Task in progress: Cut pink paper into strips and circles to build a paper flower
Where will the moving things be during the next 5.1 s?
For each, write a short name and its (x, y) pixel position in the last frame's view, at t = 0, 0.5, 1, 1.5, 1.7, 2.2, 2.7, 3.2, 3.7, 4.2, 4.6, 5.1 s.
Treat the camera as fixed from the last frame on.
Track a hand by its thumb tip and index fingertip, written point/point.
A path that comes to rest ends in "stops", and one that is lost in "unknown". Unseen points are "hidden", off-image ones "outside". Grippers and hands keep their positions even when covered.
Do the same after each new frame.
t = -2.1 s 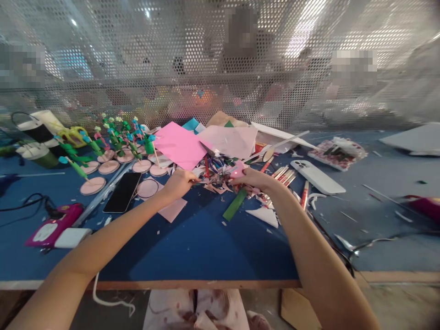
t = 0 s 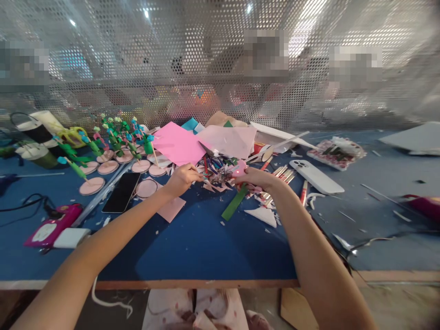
pink hot glue gun: (239, 171) (238, 171) (243, 169) (250, 166) (240, 171) (234, 174) (235, 174) (242, 167) (246, 161) (248, 160) (247, 157) (235, 162)
long clear glue stick: (285, 141) (285, 143) (289, 140) (273, 145) (281, 142) (267, 146) (272, 145) (293, 141) (289, 152) (300, 154) (333, 182) (293, 176)
left hand: (197, 176)/(203, 181) (203, 181)/(207, 183) (200, 174)/(205, 174) (196, 170)/(199, 171) (193, 170)/(195, 170) (194, 185)/(200, 189) (198, 186)/(204, 191) (202, 188)/(201, 192) (200, 186)/(200, 191) (190, 165)/(191, 163) (193, 174)/(198, 168) (178, 177)/(179, 170)
right hand: (227, 184)/(239, 184) (227, 186)/(236, 183) (232, 184)/(244, 185) (240, 182)/(252, 187) (228, 185)/(244, 186) (225, 191)/(236, 184) (228, 190)/(237, 185) (229, 181)/(243, 183) (234, 171)/(248, 175) (233, 165)/(243, 171) (233, 160)/(239, 168) (217, 164)/(222, 174)

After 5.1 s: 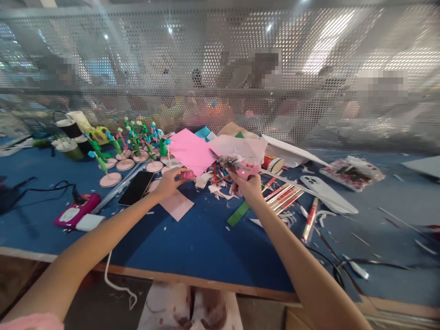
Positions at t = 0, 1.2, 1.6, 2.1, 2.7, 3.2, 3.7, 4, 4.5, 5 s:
pink hot glue gun: (245, 171) (228, 179) (227, 181) (227, 180) (231, 178) (227, 181) (226, 178) (239, 173) (230, 187) (224, 191)
long clear glue stick: (302, 189) (275, 203) (278, 206) (278, 204) (287, 202) (263, 197) (277, 196) (313, 204) (295, 243) (288, 245)
small pink paper piece: (187, 175) (200, 185) (204, 184) (204, 185) (200, 186) (201, 192) (198, 188) (193, 183) (193, 182) (194, 185)
left hand: (189, 179)/(190, 173) (197, 191)/(197, 178) (198, 190)/(204, 181) (198, 191)/(204, 182) (198, 190)/(201, 187) (198, 196)/(206, 189) (203, 191)/(201, 189) (199, 187)/(199, 177) (199, 188)/(198, 175) (200, 192)/(200, 177)
right hand: (227, 171)/(232, 180) (207, 179)/(216, 189) (210, 177)/(222, 190) (210, 178)/(222, 188) (209, 179)/(222, 187) (208, 181)/(216, 186) (207, 180)/(215, 189) (220, 175)/(226, 183) (219, 189)/(229, 192) (217, 191)/(222, 193)

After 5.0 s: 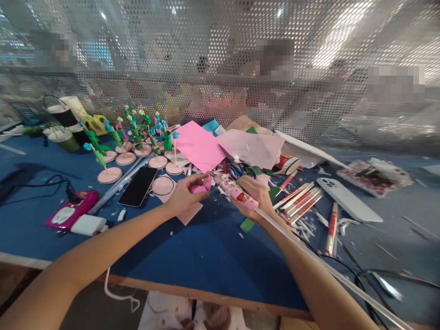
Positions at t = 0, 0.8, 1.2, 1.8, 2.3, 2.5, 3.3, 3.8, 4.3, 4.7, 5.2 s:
pink hot glue gun: (239, 194) (238, 193) (239, 193) (239, 192) (239, 191) (239, 191) (240, 192) (238, 192) (239, 193) (240, 192) (246, 181)
long clear glue stick: (323, 267) (323, 270) (322, 271) (323, 271) (324, 271) (324, 270) (325, 271) (321, 272) (324, 272) (324, 271) (297, 265)
right hand: (230, 194)/(237, 197) (231, 194)/(240, 198) (230, 195)/(240, 198) (231, 194)/(239, 198) (231, 194)/(241, 197) (231, 194)/(242, 198) (232, 194)/(242, 198) (230, 195)/(236, 196) (231, 195)/(238, 197) (232, 195)/(241, 197) (243, 183)/(248, 185)

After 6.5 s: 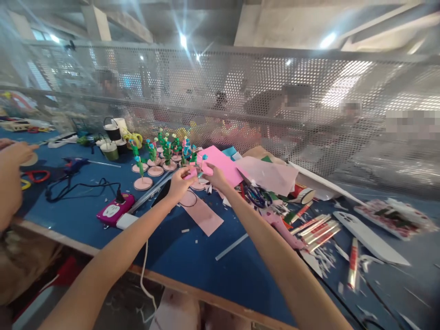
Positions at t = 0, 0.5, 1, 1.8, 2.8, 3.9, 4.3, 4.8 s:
small pink paper piece: (192, 172) (195, 176) (203, 184) (219, 205) (219, 211) (219, 214) stops
blue flower on a stick with round pink base: (201, 176) (228, 169) (242, 165) (240, 172) (228, 177) (222, 182) (224, 182) (226, 180)
left hand: (198, 178)/(195, 168) (202, 180)/(198, 170) (211, 188)/(206, 180) (222, 212)/(222, 201) (220, 219)/(226, 209) (220, 224)/(228, 214) stops
right hand: (203, 175)/(203, 166) (218, 169)/(225, 164) (238, 164)/(236, 167) (223, 182)/(235, 186) (216, 187)/(224, 193) (210, 192)/(222, 196) stops

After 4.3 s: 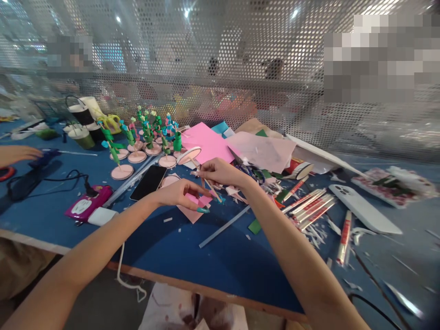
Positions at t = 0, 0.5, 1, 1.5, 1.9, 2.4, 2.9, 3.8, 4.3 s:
small pink paper piece: (203, 200) (204, 200) (203, 201) (204, 201) (203, 201) (203, 201) (215, 181) hidden hidden
blue flower on a stick with round pink base: (197, 166) (198, 164) (199, 163) (198, 164) (198, 165) (198, 165) (202, 150) (234, 163) (226, 175)
left hand: (201, 212)/(214, 198) (199, 213)/(212, 200) (200, 215)/(213, 200) (200, 213)/(213, 200) (199, 214)/(211, 203) (199, 215)/(210, 202) (200, 189)/(199, 169) (194, 182)/(193, 169) (189, 177)/(188, 169)
right hand: (191, 176)/(206, 181) (193, 176)/(207, 180) (194, 175)/(208, 179) (195, 174)/(209, 180) (194, 175)/(208, 181) (192, 176)/(207, 180) (192, 166)/(210, 167) (206, 152)/(216, 164) (202, 159)/(211, 175)

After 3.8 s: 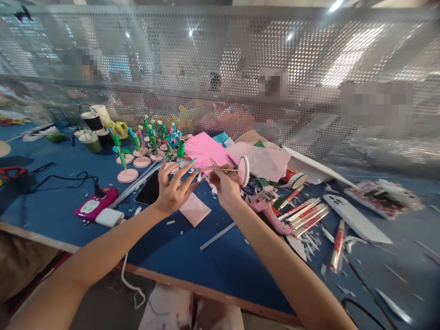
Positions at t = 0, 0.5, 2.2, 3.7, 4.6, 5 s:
blue flower on a stick with round pink base: (235, 171) (228, 181) (228, 185) (222, 188) (220, 175) (225, 160)
left hand: (198, 187)/(197, 175) (193, 182)/(192, 174) (193, 179)/(195, 176) (191, 179)/(193, 179) unknown
right hand: (210, 160)/(218, 171) (207, 166)/(214, 180) unknown

